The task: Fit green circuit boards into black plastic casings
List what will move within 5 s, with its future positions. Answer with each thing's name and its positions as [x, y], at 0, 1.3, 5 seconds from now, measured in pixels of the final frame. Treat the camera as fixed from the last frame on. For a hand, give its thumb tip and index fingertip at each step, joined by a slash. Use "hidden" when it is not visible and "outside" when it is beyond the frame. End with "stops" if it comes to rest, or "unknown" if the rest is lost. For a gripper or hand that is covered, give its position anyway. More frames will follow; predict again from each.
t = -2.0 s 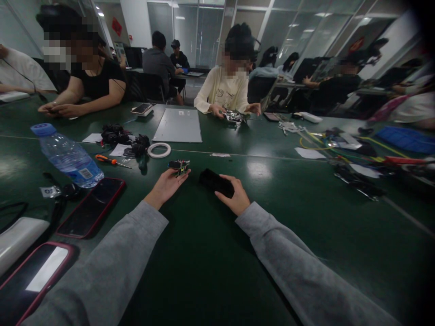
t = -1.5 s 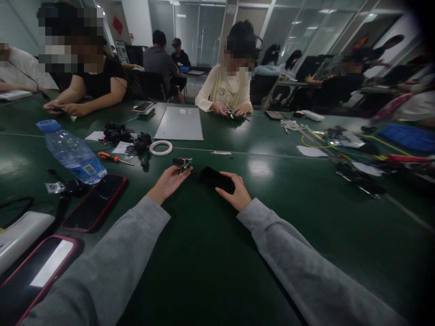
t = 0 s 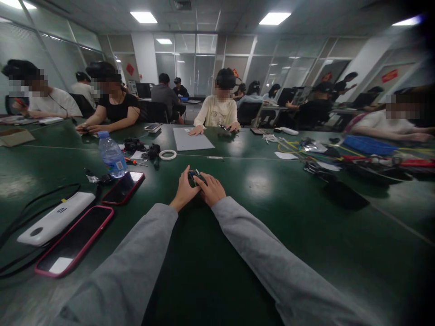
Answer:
green circuit board: [194, 178] [209, 177] [364, 186]
black plastic casing: [196, 177] [211, 180] [363, 188]
left hand: [201, 185]/[191, 167] [207, 182]/[204, 176] [204, 183]/[207, 182]
right hand: [203, 191]/[193, 178] [210, 180]/[211, 177] [350, 181]/[368, 182]

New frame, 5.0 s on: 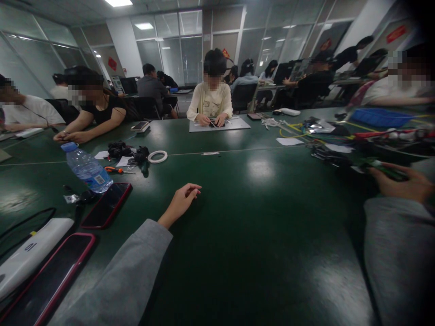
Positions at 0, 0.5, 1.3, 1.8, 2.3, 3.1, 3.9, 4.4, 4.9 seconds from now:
green circuit board: [389, 171] [360, 168] [255, 169] [201, 191] [205, 189] [204, 188] [207, 192] stops
black plastic casing: [387, 174] [360, 171] [255, 171] [201, 193] [205, 191] [205, 190] [207, 194] stops
left hand: [197, 190]/[201, 188] [197, 191]/[202, 189] [194, 187]/[196, 181] [189, 182]/[193, 179] [194, 185]/[192, 179] [192, 187]/[191, 180] [195, 188]/[194, 182] [203, 199]/[195, 183] [198, 192]/[195, 184]
right hand: [372, 168]/[394, 166] [345, 170]/[358, 161] [254, 174]/[258, 164] [202, 202]/[201, 183] [208, 200]/[209, 181] [208, 199]/[211, 184] [211, 204]/[213, 188] [217, 201]/[214, 186] [214, 201]/[212, 186]

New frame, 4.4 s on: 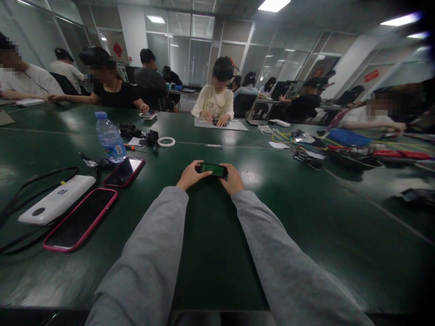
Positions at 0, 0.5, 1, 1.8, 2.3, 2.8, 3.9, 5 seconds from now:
green circuit board: [213, 169] [213, 170] [211, 166] [209, 160] stops
black plastic casing: [213, 170] [213, 171] [211, 168] [209, 161] stops
left hand: [211, 172]/[203, 162] [207, 167]/[203, 162] [205, 162]/[201, 158] [205, 159]/[200, 152] [203, 159]/[202, 152] [203, 158]/[202, 152] [202, 158]/[202, 151] [201, 155]/[200, 154]
right hand: [221, 177]/[219, 165] [218, 177]/[218, 164] [214, 173]/[213, 159] [211, 168]/[214, 156] [211, 170]/[213, 156] [212, 168]/[209, 157] [212, 168]/[212, 160] [210, 168]/[211, 161]

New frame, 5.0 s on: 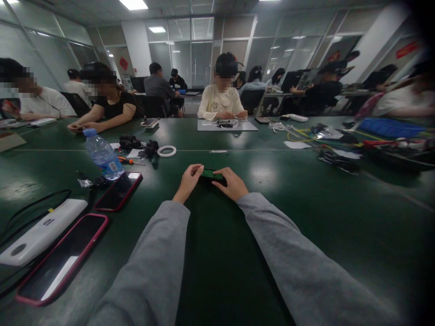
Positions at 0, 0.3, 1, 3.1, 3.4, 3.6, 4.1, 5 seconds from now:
green circuit board: [211, 175] [212, 174] [211, 175] hidden [335, 185] [253, 171] [208, 172] hidden
black plastic casing: [211, 177] [212, 177] [211, 176] hidden [334, 187] [252, 174] [208, 175] [203, 175]
left hand: [202, 167]/[202, 165] [202, 170]/[199, 165] [197, 168]/[199, 167] [193, 176]/[197, 177] [194, 175]/[200, 176] [199, 172]/[204, 170] [202, 171]/[200, 168] [198, 168]/[208, 170]

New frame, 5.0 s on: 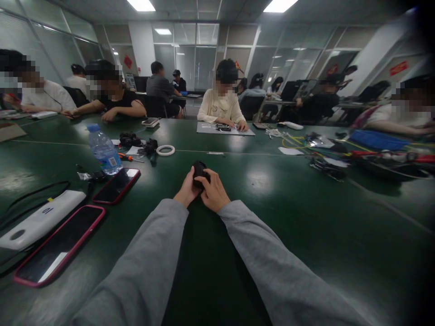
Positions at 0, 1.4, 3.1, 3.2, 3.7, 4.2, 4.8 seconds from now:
green circuit board: hidden [199, 173] [196, 176] [197, 175] [197, 172] [207, 174] [224, 176]
black plastic casing: [199, 174] [211, 169] hidden hidden hidden hidden hidden
left hand: [194, 167]/[204, 169] [188, 164]/[198, 165] [188, 166]/[200, 166] [188, 166]/[200, 166] [189, 166]/[195, 164] [193, 165]/[202, 160] [192, 166]/[199, 162]
right hand: [207, 191]/[196, 179] [217, 175]/[218, 166] [291, 182]/[308, 169] [265, 182]/[276, 170] [194, 188]/[194, 175] [204, 180]/[210, 167] [227, 170]/[225, 170]

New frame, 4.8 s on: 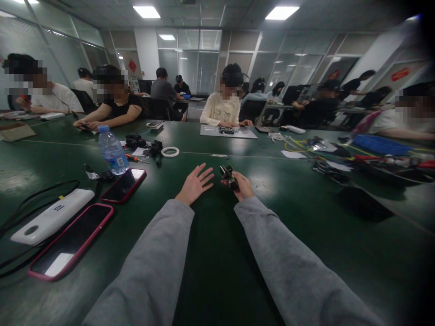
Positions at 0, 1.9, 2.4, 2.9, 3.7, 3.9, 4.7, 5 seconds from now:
green circuit board: [228, 177] hidden hidden hidden [216, 182] [219, 180] [220, 183] [222, 183]
black plastic casing: hidden hidden hidden [336, 195] [217, 184] [220, 182] stops
left hand: [199, 167]/[205, 164] [193, 165]/[200, 164] [193, 165]/[200, 164] [195, 165]/[201, 164] [212, 173]/[213, 169] [213, 177]/[212, 169] stops

